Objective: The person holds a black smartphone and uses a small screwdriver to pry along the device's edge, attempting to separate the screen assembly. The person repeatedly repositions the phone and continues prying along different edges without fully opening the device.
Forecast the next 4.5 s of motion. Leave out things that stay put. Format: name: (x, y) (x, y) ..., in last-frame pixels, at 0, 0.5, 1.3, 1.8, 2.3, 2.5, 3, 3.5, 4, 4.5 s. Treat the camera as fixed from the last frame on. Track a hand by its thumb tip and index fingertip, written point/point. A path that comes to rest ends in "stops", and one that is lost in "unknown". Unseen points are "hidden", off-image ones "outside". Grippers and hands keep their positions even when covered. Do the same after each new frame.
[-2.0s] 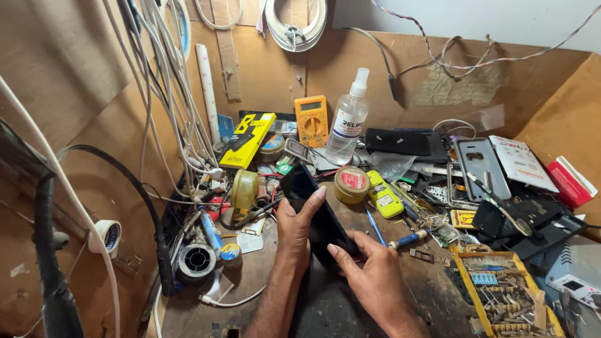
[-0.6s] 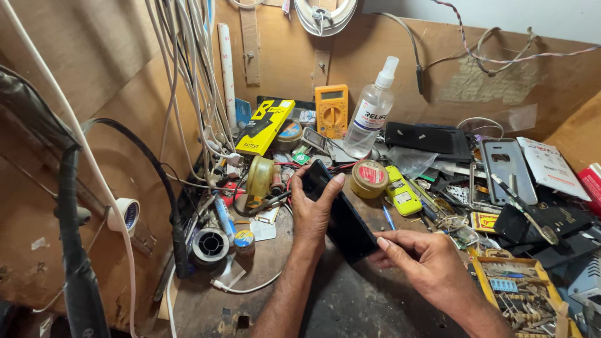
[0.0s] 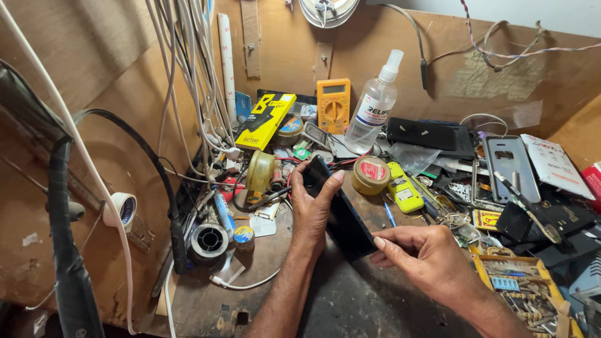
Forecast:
right hand: (382, 244)/(370, 236) (372, 237)/(365, 234) (372, 230)/(361, 230) (378, 230)/(371, 226) (378, 232)/(370, 228) (376, 233)/(367, 228) (373, 231)/(365, 228) (371, 228)/(365, 227) (367, 228)/(361, 225) (366, 227)/(361, 225)

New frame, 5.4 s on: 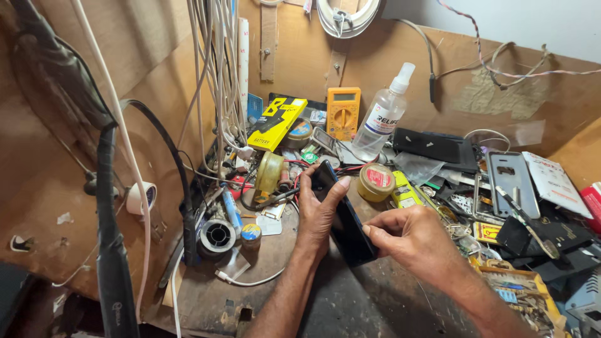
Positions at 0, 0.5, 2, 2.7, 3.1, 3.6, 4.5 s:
black smartphone with blue back: (344, 215) (350, 215) (344, 191) stops
left hand: (345, 183)/(325, 165) (365, 184)/(325, 152) (348, 174)/(339, 172) (347, 173)/(339, 171) (341, 171)/(339, 171) (344, 172)/(342, 172) (341, 171)/(343, 176)
right hand: (370, 231)/(368, 235) (396, 209)/(386, 195) (377, 231)/(369, 220) (375, 227)/(367, 220) (373, 226)/(365, 219) (369, 231)/(361, 225) (379, 221)/(369, 209)

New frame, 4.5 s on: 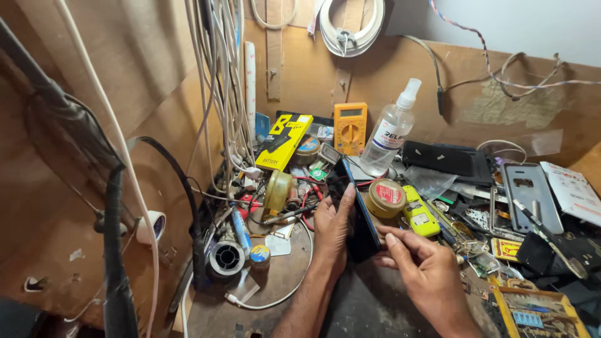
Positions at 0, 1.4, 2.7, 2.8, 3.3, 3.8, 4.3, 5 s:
right hand: (390, 241)/(379, 229) (385, 249)/(378, 231) (382, 250)/(382, 249) (381, 250)/(382, 249) (380, 237)/(379, 232) (377, 218)/(376, 220) (372, 210)/(374, 214) (371, 199)/(378, 212)

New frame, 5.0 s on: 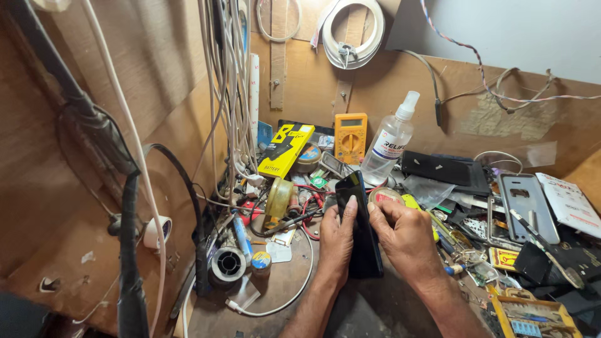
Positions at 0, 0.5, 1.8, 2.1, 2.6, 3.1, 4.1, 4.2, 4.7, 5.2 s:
black smartphone with blue back: (360, 225) (358, 223) (355, 219) (354, 219) (354, 217) (355, 217) (354, 227) (359, 226) (357, 214) (344, 205)
left hand: (351, 201)/(358, 207) (346, 200)/(357, 208) (357, 199)/(354, 197) (353, 198)/(352, 199) (348, 198)/(351, 205) (349, 200)/(351, 203) (339, 190)/(357, 196) (338, 192)/(355, 195) (361, 178)/(350, 184) (336, 168)/(339, 177)
right hand: (372, 207)/(379, 220) (378, 204)/(368, 205) (383, 262)/(385, 247) (380, 259)/(382, 243) (383, 259)/(383, 240) (381, 258)/(384, 239) (420, 255)/(405, 242) (419, 255)/(400, 243) (394, 223)/(391, 203) (371, 231)/(372, 195)

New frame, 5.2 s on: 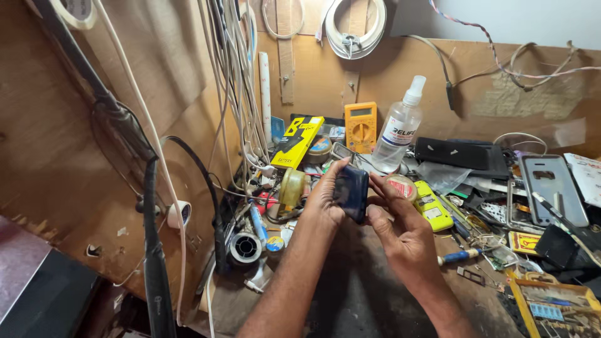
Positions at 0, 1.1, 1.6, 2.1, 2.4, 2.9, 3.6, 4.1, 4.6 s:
black smartphone with blue back: (351, 191) (349, 198) (349, 205) (347, 214) (345, 214) (351, 218) (368, 214) (360, 212) (361, 214)
left hand: (346, 156)/(349, 165) (345, 162)/(357, 175) (347, 172)/(343, 188) (347, 186)/(343, 186) (347, 190)/(345, 186) (351, 192)/(346, 181) (356, 201)/(361, 191) (361, 191)/(351, 183) (364, 193)/(349, 182)
right hand: (374, 212)/(376, 178) (361, 196)/(353, 179) (367, 214)/(359, 200) (361, 242)/(354, 215) (356, 247)/(352, 215) (376, 234)/(360, 217) (395, 236)/(377, 227) (403, 249)/(398, 231) (396, 253)/(397, 232)

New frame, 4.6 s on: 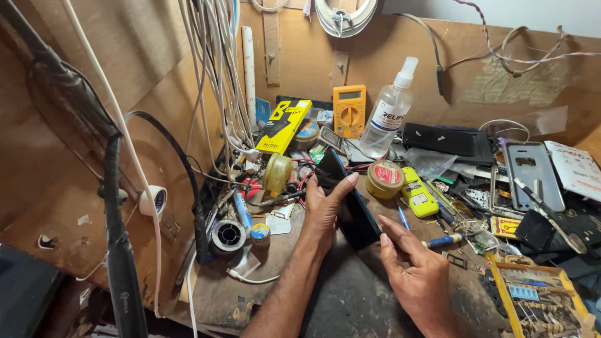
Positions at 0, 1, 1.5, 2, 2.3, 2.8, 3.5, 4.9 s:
left hand: (352, 178)/(337, 168) (342, 175)/(338, 166) (334, 174)/(335, 167) (359, 196)/(339, 164) (358, 196)/(339, 164) (369, 205)/(346, 165) (365, 211)/(340, 163) (372, 212)/(345, 165)
right hand: (384, 239)/(385, 218) (372, 239)/(398, 195) (368, 235)/(390, 191) (381, 226)/(408, 180) (380, 227)/(407, 181) (373, 227)/(398, 185) (373, 228)/(402, 185) (366, 192)/(363, 189)

